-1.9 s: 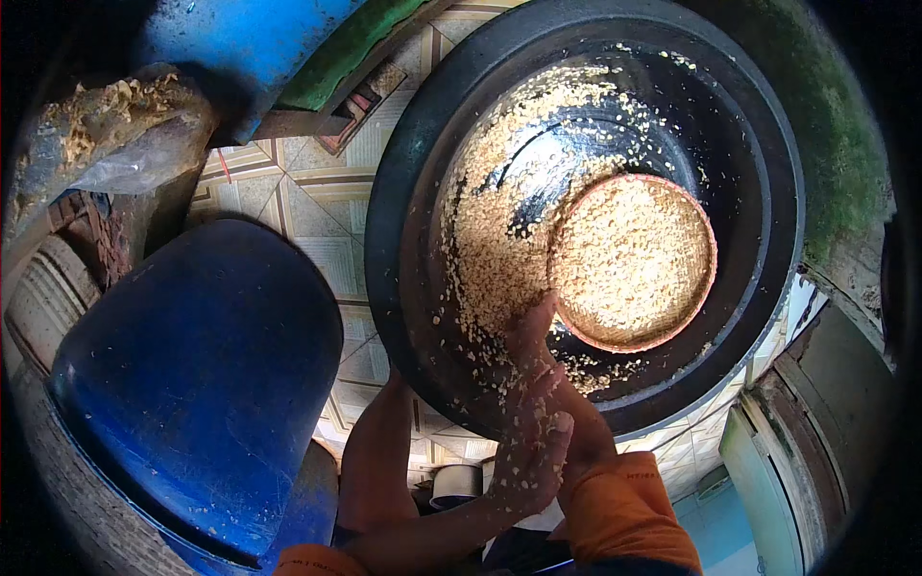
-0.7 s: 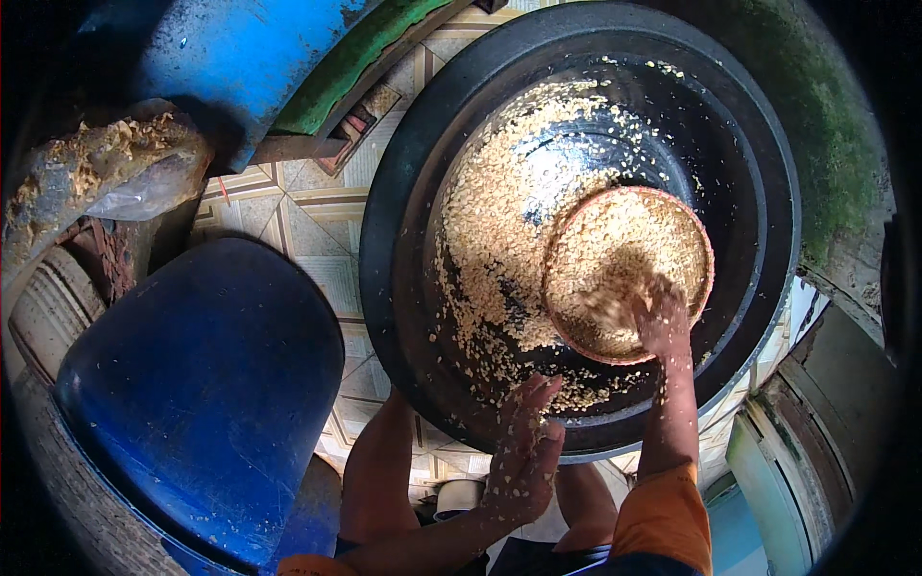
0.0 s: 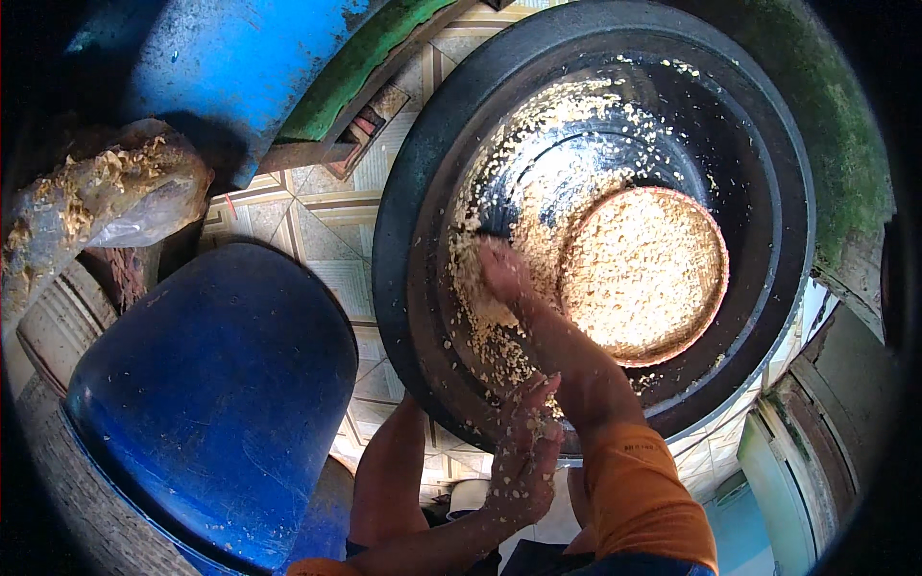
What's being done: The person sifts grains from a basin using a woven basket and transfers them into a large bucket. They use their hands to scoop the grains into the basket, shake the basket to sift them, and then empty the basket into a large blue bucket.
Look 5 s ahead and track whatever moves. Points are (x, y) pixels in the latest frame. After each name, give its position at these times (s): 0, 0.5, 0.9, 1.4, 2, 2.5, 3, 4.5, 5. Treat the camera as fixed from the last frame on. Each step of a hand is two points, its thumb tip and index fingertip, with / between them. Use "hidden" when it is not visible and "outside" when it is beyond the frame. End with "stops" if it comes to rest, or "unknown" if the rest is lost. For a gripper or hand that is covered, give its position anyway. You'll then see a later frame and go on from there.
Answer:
round woven basket with reddish rim: (644, 276) (644, 276) (644, 276) (644, 276) (644, 276) (644, 276) (644, 276) (621, 366) (673, 504)
right hand: (479, 243)/(476, 242) (627, 286)/(600, 284) (621, 253)/(634, 234) (513, 333)/(524, 310) (520, 268)/(502, 268) (539, 233)/(506, 233) (697, 289)/(695, 272) (718, 362)/(715, 345) (759, 461)/(761, 442)

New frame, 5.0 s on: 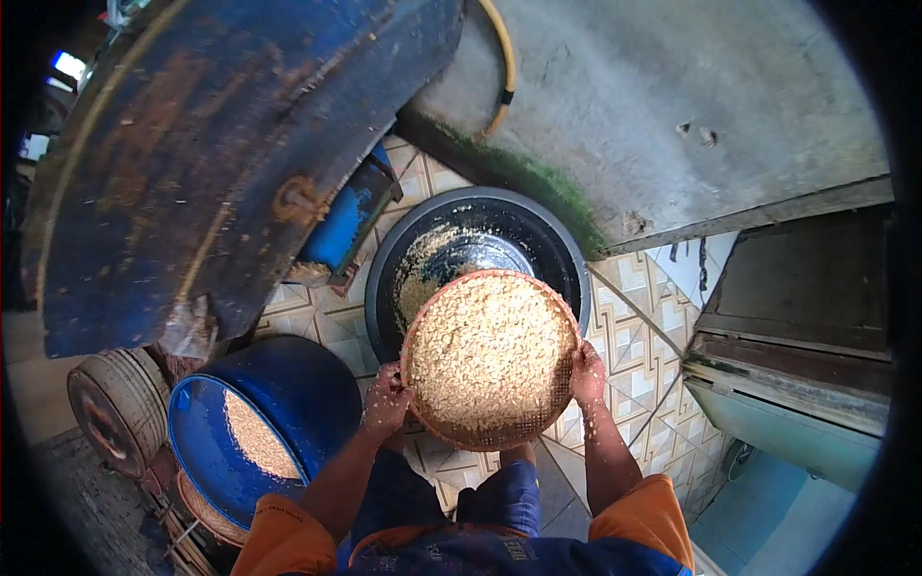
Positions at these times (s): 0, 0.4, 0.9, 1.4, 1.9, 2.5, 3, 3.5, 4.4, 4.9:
round woven basket with reddish rim: (491, 360) (487, 387) (482, 426) (410, 485) (301, 489) (306, 496) (261, 439) (287, 446) (312, 457) (312, 457)
left hand: (409, 389)/(403, 365) (372, 412)/(368, 382) (361, 480)/(346, 452) (327, 541)/(309, 525) (253, 525)/(262, 528) (280, 512)/(286, 517) (267, 508)/(277, 505) (269, 503)/(277, 496) (244, 483)/(239, 468) (285, 519)/(267, 495)
right hand: (577, 350)/(574, 341) (600, 382)/(600, 367) (625, 387)/(625, 364) (497, 427)/(493, 406) (347, 448)/(344, 434) (302, 480)/(301, 470) (278, 453)/(292, 462) (296, 462)/(308, 465) (215, 459)/(219, 457) (372, 472)/(372, 448)

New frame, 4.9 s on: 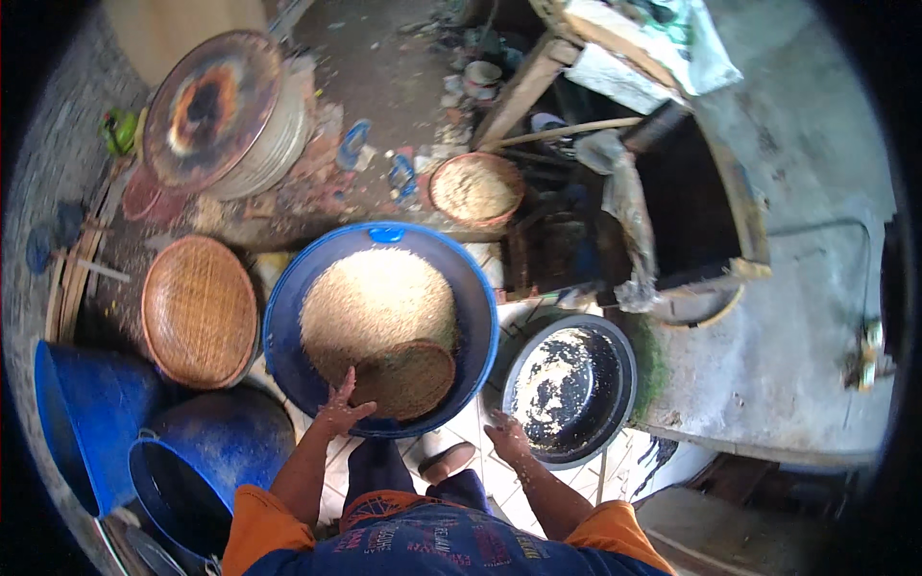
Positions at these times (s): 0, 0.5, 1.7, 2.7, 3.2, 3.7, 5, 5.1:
left hand: (382, 409)/(350, 370) (421, 388)/(413, 368) (643, 455)/(653, 429) (588, 434)/(587, 411) (531, 450)/(526, 438) (520, 478)/(515, 470) (532, 463)/(527, 460) (531, 463)/(527, 460)
right hand: (486, 430)/(496, 414) (532, 507)/(530, 505) (653, 477)/(663, 463) (607, 439)/(606, 437) (546, 432)/(540, 435) (547, 423)/(555, 429) (577, 368)/(587, 378) (581, 369)/(588, 381)

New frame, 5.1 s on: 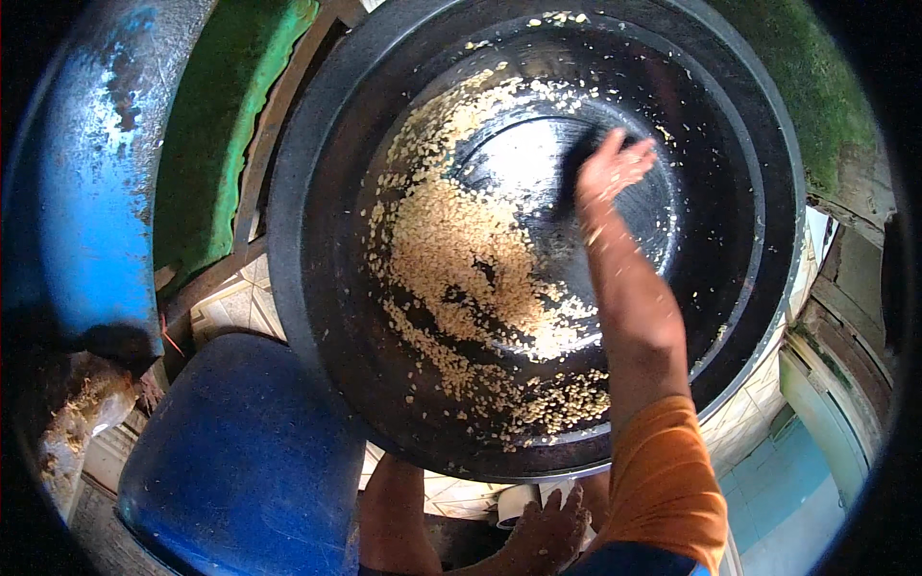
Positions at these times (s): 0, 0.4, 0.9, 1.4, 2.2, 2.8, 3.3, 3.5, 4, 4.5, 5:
left hand: (576, 528)/(577, 505) (571, 527)/(573, 504) (570, 529)/(573, 507) (571, 536)/(574, 514) (576, 558)/(583, 534) (578, 564)/(577, 547) (578, 564)/(581, 544) (577, 563)/(580, 543) (580, 559)/(581, 538) (582, 555)/(581, 534) (580, 549)/(578, 531)
right hand: (600, 130)/(641, 138) (402, 199)/(408, 169) (505, 38)/(523, 66) (469, 90)/(454, 110) (394, 347)/(405, 309) (452, 390)/(463, 356) (499, 432)/(503, 398) (522, 415)/(527, 384) (588, 404)/(589, 381) (612, 359)/(623, 330) (584, 310)/(621, 296)

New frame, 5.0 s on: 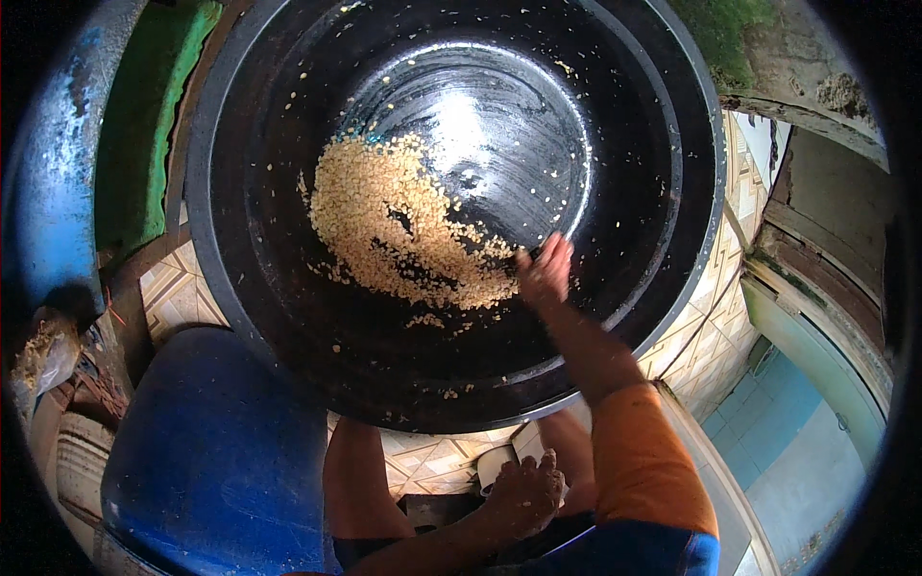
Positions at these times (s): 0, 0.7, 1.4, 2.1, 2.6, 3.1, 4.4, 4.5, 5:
left hand: (554, 497)/(548, 477) (547, 517)/(548, 495) (542, 499)/(530, 484) (541, 491)/(535, 467) (538, 491)/(535, 465) (539, 485)/(535, 460) (540, 486)/(534, 457) (542, 485)/(535, 454) (554, 495)/(550, 469)
right hand: (517, 252)/(552, 233) (498, 237)/(529, 243) (533, 195)/(567, 201) (540, 152)/(581, 156) (519, 127)/(550, 119) (326, 164)/(333, 138) (330, 191)/(334, 168) (338, 247)/(342, 223) (312, 300)/(326, 253)

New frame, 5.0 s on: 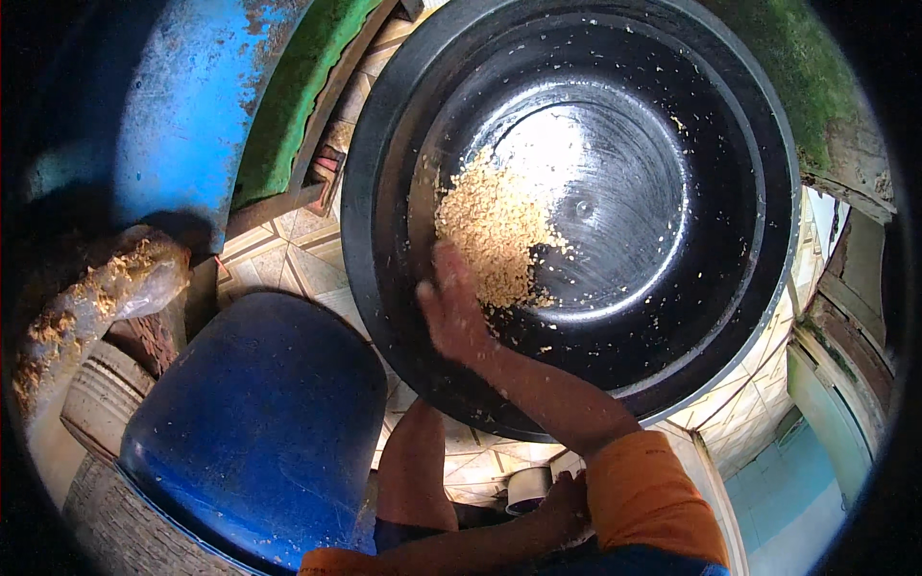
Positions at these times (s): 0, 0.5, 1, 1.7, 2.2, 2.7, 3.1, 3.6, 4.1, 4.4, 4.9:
left hand: (605, 511)/(604, 488) (592, 517)/(598, 487) (593, 520)/(590, 500) (593, 520)/(590, 499) (596, 520)/(597, 497) (586, 526)/(585, 504) (587, 526)/(590, 504) (592, 509)/(594, 485) (602, 502)/(598, 487) stops
right hand: (428, 290)/(451, 248) (456, 336)/(466, 292) (568, 353)/(594, 334) (485, 408)/(488, 371) (485, 298)/(481, 303) (504, 295)/(502, 285) (643, 250)/(668, 259) (599, 241)/(612, 218) (670, 217)/(685, 193) (631, 287)/(631, 268) (677, 266)/(687, 239)

